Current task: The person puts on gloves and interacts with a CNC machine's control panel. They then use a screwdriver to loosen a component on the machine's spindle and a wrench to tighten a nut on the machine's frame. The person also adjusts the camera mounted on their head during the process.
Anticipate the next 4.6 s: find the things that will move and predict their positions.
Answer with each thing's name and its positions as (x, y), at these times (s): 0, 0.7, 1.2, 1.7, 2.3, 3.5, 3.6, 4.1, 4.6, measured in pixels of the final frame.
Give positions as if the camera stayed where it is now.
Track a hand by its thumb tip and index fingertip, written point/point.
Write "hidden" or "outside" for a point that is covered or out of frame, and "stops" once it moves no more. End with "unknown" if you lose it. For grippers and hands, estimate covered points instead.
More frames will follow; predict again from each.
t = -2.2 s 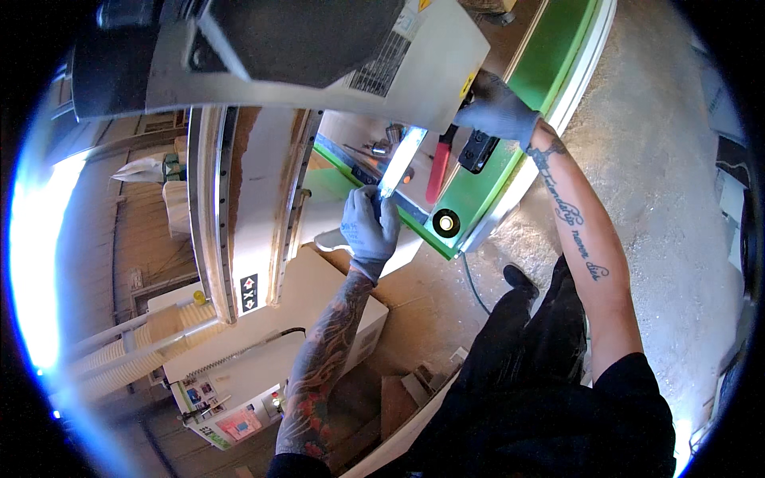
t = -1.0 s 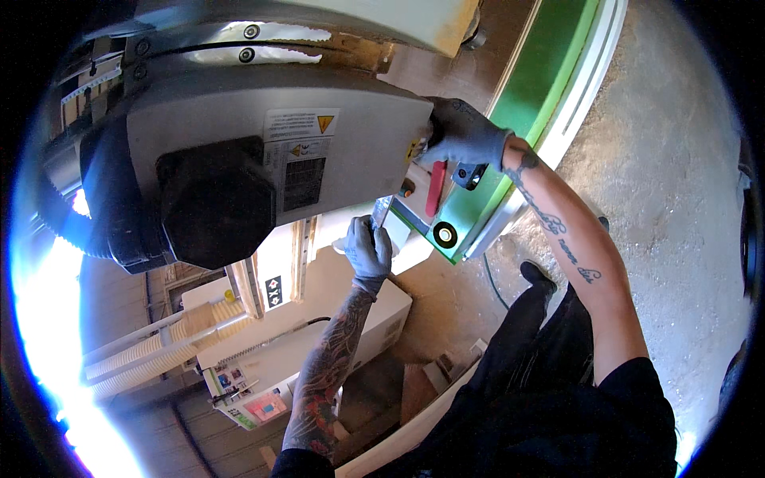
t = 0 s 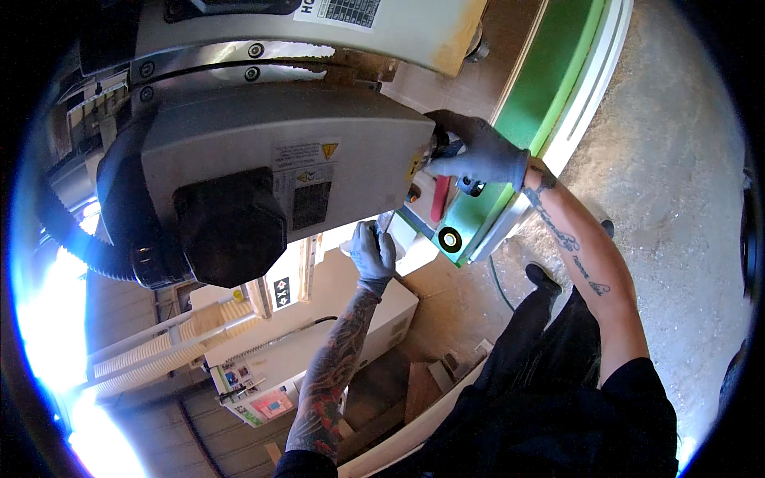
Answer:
large silver open-end wrench: (384, 222) (385, 211) (383, 194) (362, 188) stops
black collet nut: (441, 142) (493, 189) (466, 222) (422, 249) (452, 233) (386, 251) (391, 248) (391, 254) (389, 255)
small steel collet: hidden (493, 190) (465, 220) hidden hidden (385, 251) (390, 247) (389, 255) (387, 256)
slim router bit: hidden hidden hidden hidden (448, 224) (421, 171) (415, 173) stops
left hand: (381, 231)/(379, 230) (382, 228)/(379, 226) (364, 234)/(350, 222) (413, 244)/(427, 244) (443, 218)/(452, 214) (377, 245)/(387, 247) (382, 243)/(392, 242) (387, 249)/(394, 245) (395, 252)/(391, 251)
right hand: (430, 169)/(420, 128) (477, 212)/(475, 171) (453, 240)/(463, 211) (420, 252)/(426, 229) (446, 231)/(438, 216) (418, 178)/(417, 164) (404, 215)/(399, 201) (386, 261)/(386, 249) (385, 264)/(381, 252)

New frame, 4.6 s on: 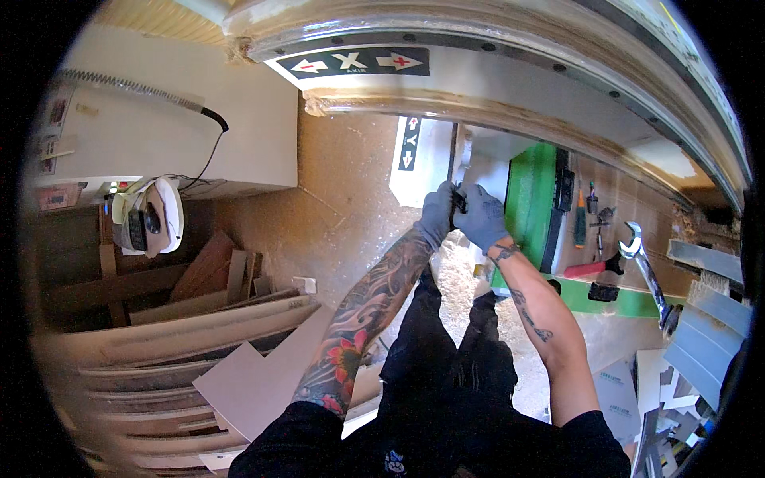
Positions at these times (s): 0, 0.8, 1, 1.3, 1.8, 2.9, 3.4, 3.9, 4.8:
black collet nut: (459, 201) (485, 195) (489, 188) (493, 188) (501, 193) (491, 208) (470, 205) (467, 207) (486, 214)
small steel collet: (455, 198) (441, 177) (441, 173) (441, 177) (435, 185) (439, 190) (438, 193) (436, 194) (456, 189)
left hand: (462, 204)/(457, 195) (443, 188)/(441, 176) (440, 187)/(439, 177) (440, 189)/(437, 181) (436, 196)/(432, 188) (439, 208)/(435, 199) (435, 210)/(432, 200) (438, 210)/(434, 201) (455, 204)/(450, 192)
right hand: (456, 209)/(464, 193) (481, 201)/(490, 183) (482, 198)/(492, 180) (484, 194)/(496, 177) (494, 195)/(507, 179) (484, 218)/(497, 202) (465, 215)/(472, 195) (465, 216)/(470, 195) (497, 208)/(479, 206)

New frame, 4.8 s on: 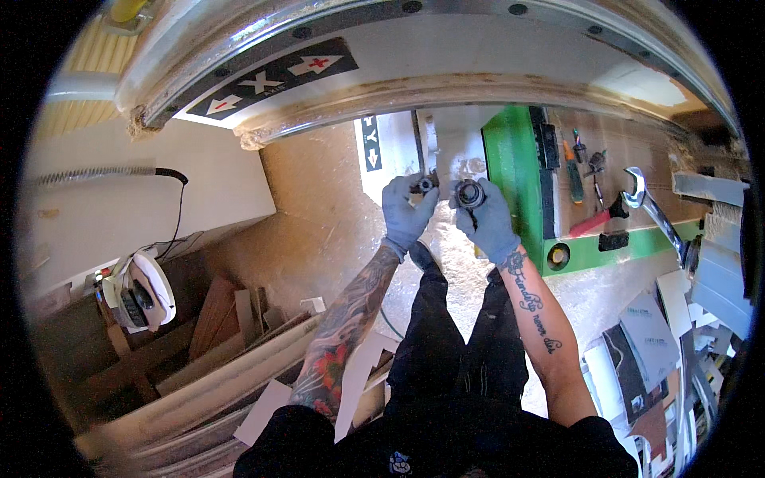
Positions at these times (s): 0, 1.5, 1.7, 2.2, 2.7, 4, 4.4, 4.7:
black collet nut: (469, 194) (437, 180) (438, 185) (492, 205) (577, 229) (636, 263) (627, 249) (578, 230)
small steel collet: (426, 184) (369, 251) (367, 256) (398, 248) (474, 247) (577, 216) stops
second small steel collet: hidden hidden hidden hidden hidden (531, 242) (447, 252) (405, 258)
left hand: (432, 193)/(424, 182) (377, 257)/(367, 252) (379, 261)/(370, 256) (403, 254)/(394, 245) (478, 255)/(468, 242) (544, 249)/(539, 232) (461, 256)/(458, 242) (417, 259)/(414, 244)
right hand: (478, 184)/(459, 187) (423, 191)/(438, 169) (423, 193)/(438, 168) (511, 188)/(470, 183) (603, 220)/(551, 208) (659, 254)/(619, 239) (662, 235)/(612, 240) (620, 215)/(568, 229)

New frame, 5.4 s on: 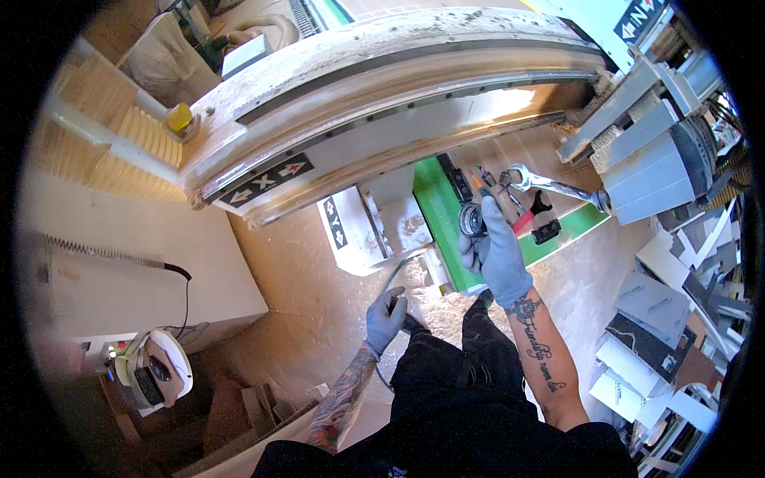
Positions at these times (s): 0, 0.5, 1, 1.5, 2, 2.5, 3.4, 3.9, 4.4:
black collet nut: (473, 220) (484, 229) (425, 228) (370, 209) (372, 211) (516, 257) (515, 231) (454, 246) (418, 248)
second small steel collet: (393, 301) (405, 292) (370, 314) (349, 347) (350, 337) (439, 236) (484, 231) (450, 231) (418, 247)
left hand: (403, 300)/(401, 290) (416, 288)/(415, 280) (379, 311)/(376, 302) (356, 342)/(355, 336) (357, 330)/(355, 322) (447, 235)/(446, 225) (478, 220)/(483, 216) (439, 219)/(450, 220) (401, 227)/(411, 233)
right hand: (490, 201)/(473, 231) (492, 216)/(481, 232) (413, 239)/(423, 219) (367, 218)/(370, 196) (370, 219)/(372, 203) (523, 247)/(513, 247) (524, 227)/(513, 224) (453, 214)/(449, 214) (482, 204)/(472, 207)

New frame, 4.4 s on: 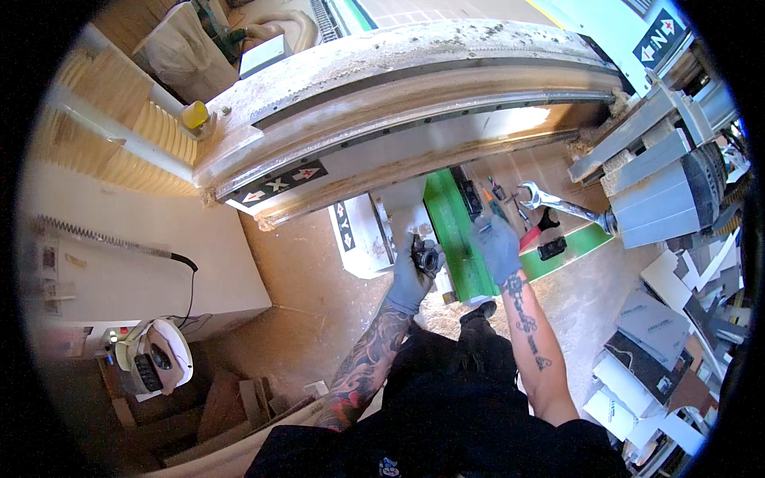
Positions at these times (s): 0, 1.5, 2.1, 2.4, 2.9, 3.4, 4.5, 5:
black collet nut: (427, 257) (451, 272) (440, 260) (442, 261) (454, 271) (485, 273) (569, 306) (572, 296)
wide black cutter head: hidden (445, 286) (435, 259) (440, 255) (452, 263) (479, 271) (536, 300) (537, 293)
left hand: (411, 235)/(421, 242) (453, 272)/(453, 238) (433, 241)/(443, 239) (430, 240)/(449, 245) (446, 249)/(461, 255) (482, 253)/(495, 263) (569, 277)/(573, 294) (581, 279)/(581, 284)
right hand: (492, 218)/(482, 220) (443, 260)/(436, 263) (432, 266)/(436, 252) (440, 263)/(444, 242) (475, 242)/(460, 231) (512, 257)/(499, 243) (590, 298)/(576, 284) (584, 309)/(596, 284)

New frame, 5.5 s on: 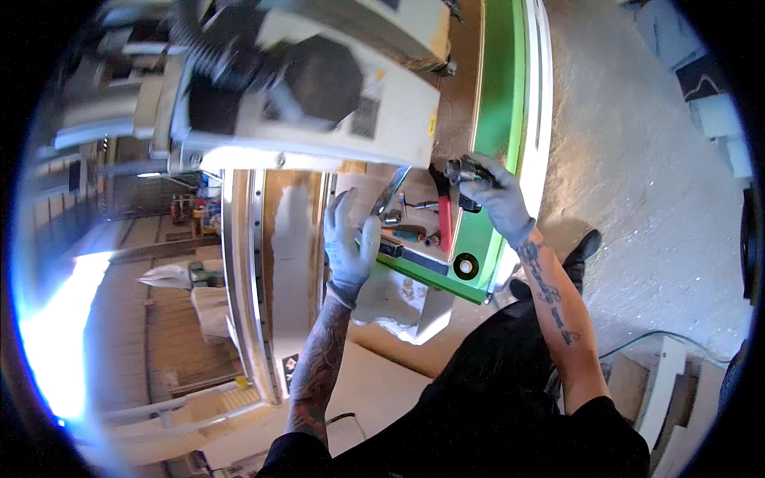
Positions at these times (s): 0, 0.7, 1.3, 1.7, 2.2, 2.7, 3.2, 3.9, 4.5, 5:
large silver open-end wrench: (390, 191) (401, 199) (400, 212) (400, 220) (399, 229) (402, 224) (369, 221) (370, 217) (366, 223) (373, 223)
black collet nut: (457, 171) (421, 152) (418, 163) (419, 157) (418, 158) (416, 168) (413, 149) (427, 140) (411, 156) (411, 157)
wide black cutter head: (477, 172) (439, 155) (432, 165) (437, 158) (435, 157) (434, 172) (428, 157) (440, 146) (427, 158) (427, 167)
left hand: (366, 223)/(349, 196) (382, 227)/(375, 215) (383, 232)/(372, 216) (374, 243)/(367, 230) (374, 247)/(372, 247) (373, 241)/(371, 243) (372, 232)/(345, 209) (373, 230)/(350, 205) (370, 235)/(364, 223) (365, 236)/(364, 228)
right hand: (456, 193)/(457, 162) (431, 158)/(414, 145) (429, 154)/(412, 158) (435, 158)/(417, 151) (435, 149)/(422, 163) (431, 147)/(423, 157) (427, 137)/(407, 145) (451, 147)/(426, 131) (430, 143)/(409, 149) (426, 157)/(409, 147)

